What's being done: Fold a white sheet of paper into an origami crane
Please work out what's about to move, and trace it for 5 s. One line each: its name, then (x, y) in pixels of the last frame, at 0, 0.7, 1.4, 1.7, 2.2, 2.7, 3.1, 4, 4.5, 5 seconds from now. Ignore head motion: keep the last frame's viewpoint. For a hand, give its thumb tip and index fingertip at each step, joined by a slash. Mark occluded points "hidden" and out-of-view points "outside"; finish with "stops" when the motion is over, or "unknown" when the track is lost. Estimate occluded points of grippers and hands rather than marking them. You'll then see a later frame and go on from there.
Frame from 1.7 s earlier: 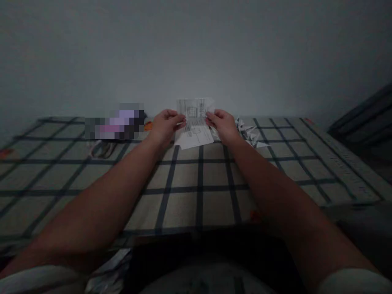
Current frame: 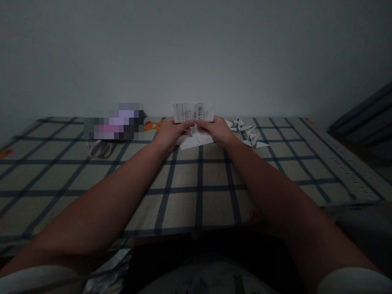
white printed square of paper: (194, 114) (196, 113) (195, 113) (196, 114) (195, 114) (196, 116) (195, 115) (195, 115) (192, 117) (192, 123)
left hand: (195, 121)/(190, 120) (189, 117)/(190, 123) (188, 117)/(188, 122) (189, 118)/(188, 122) (193, 122)/(189, 120) (195, 125)/(189, 118) (194, 126)/(189, 121) (195, 127)/(190, 114) (190, 122)/(187, 111) (191, 118)/(193, 119)
right hand: (195, 121)/(198, 122) (201, 113)/(204, 118) (202, 115)/(205, 117) (201, 118)/(205, 121) (200, 121)/(202, 125) (197, 122)/(200, 121) (197, 124)/(199, 120) (195, 124)/(197, 114) (196, 121)/(198, 125) (195, 122)/(196, 128)

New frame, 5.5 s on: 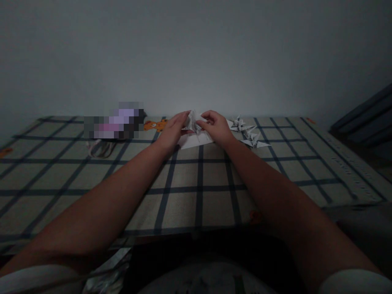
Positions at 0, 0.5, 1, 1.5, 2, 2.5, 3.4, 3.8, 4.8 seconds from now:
white printed square of paper: (193, 122) (194, 120) (195, 123) (195, 124) (196, 126) (197, 127) (198, 130) (195, 130) (196, 124)
left hand: (190, 116)/(194, 113) (195, 124)/(190, 109) (196, 124)/(193, 119) (197, 125)/(194, 120) (196, 126)/(194, 122) (199, 125)/(197, 123) (198, 126)/(198, 126) (196, 123)/(193, 125) (195, 123)/(193, 125)

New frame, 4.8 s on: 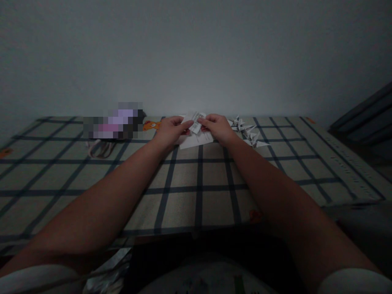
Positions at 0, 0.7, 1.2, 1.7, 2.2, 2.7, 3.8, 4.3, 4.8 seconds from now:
white printed square of paper: (195, 124) (196, 125) (195, 120) (192, 116) (194, 125) (194, 127) (191, 131) (194, 130) (195, 128)
right hand: (195, 119)/(202, 125) (197, 113)/(201, 123) (199, 115)/(203, 123) (197, 120)/(200, 125) (197, 119)/(201, 125) (196, 121)/(198, 125) (192, 128)/(195, 130) (193, 127)/(195, 127) (194, 126)/(196, 125)

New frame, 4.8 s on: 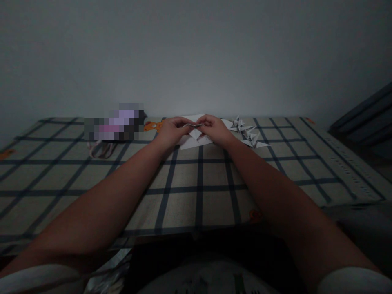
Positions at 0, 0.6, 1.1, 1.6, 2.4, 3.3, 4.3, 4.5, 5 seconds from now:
white printed square of paper: (195, 129) (195, 128) (198, 127) (201, 122) (198, 124) (194, 127) (193, 129) stops
left hand: (195, 128)/(194, 126) (196, 129)/(195, 126) (197, 131)/(192, 133) (196, 131)/(196, 121) (199, 129)/(198, 125) (193, 128)/(189, 132) (193, 130)/(191, 129) (191, 129)/(189, 127) (191, 127)/(189, 125)
right hand: (194, 127)/(196, 125) (195, 127)/(198, 126) (198, 118)/(203, 122) (205, 111)/(206, 119) (201, 114)/(202, 119) (196, 124)/(195, 126) (198, 126)/(192, 123) (199, 124)/(196, 125) (196, 131)/(191, 131)

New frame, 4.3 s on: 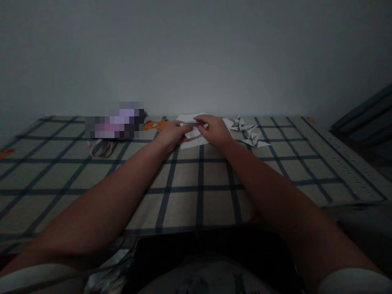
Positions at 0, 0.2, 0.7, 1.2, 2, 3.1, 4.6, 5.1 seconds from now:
left hand: (194, 129)/(192, 129) (191, 128)/(190, 126) (191, 126)/(190, 124) (193, 128)/(191, 126) (196, 131)/(196, 130) (197, 129)/(198, 126) (198, 131)/(194, 131) (195, 120)/(193, 119)
right hand: (198, 126)/(193, 122) (200, 124)/(197, 124) (197, 130)/(192, 130) (196, 132)/(194, 132) (197, 128)/(196, 128) (195, 124)/(197, 110) (198, 120)/(199, 115) (192, 127)/(192, 121)

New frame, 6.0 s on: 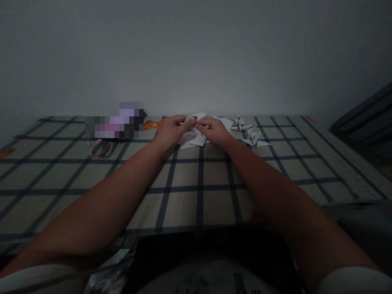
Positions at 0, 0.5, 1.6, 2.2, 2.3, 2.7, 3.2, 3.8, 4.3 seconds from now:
white printed square of paper: (192, 128) (191, 129) (189, 130) (196, 124) (193, 124) (195, 126) (194, 128) (193, 128) (195, 121)
left hand: (197, 121)/(197, 122) (196, 120)/(194, 127) (193, 116)/(188, 121) (186, 107)/(197, 118) (185, 107)/(197, 118) (193, 128)/(195, 125) (195, 129)/(196, 126) (196, 126)/(197, 121) (190, 113)/(196, 117)
right hand: (194, 126)/(193, 130) (193, 127)/(193, 131) (190, 128)/(192, 133) (195, 120)/(196, 122) (194, 121)/(194, 122) (193, 121)/(196, 125) (194, 124)/(195, 127) (194, 124)/(194, 124) (198, 118)/(198, 119)

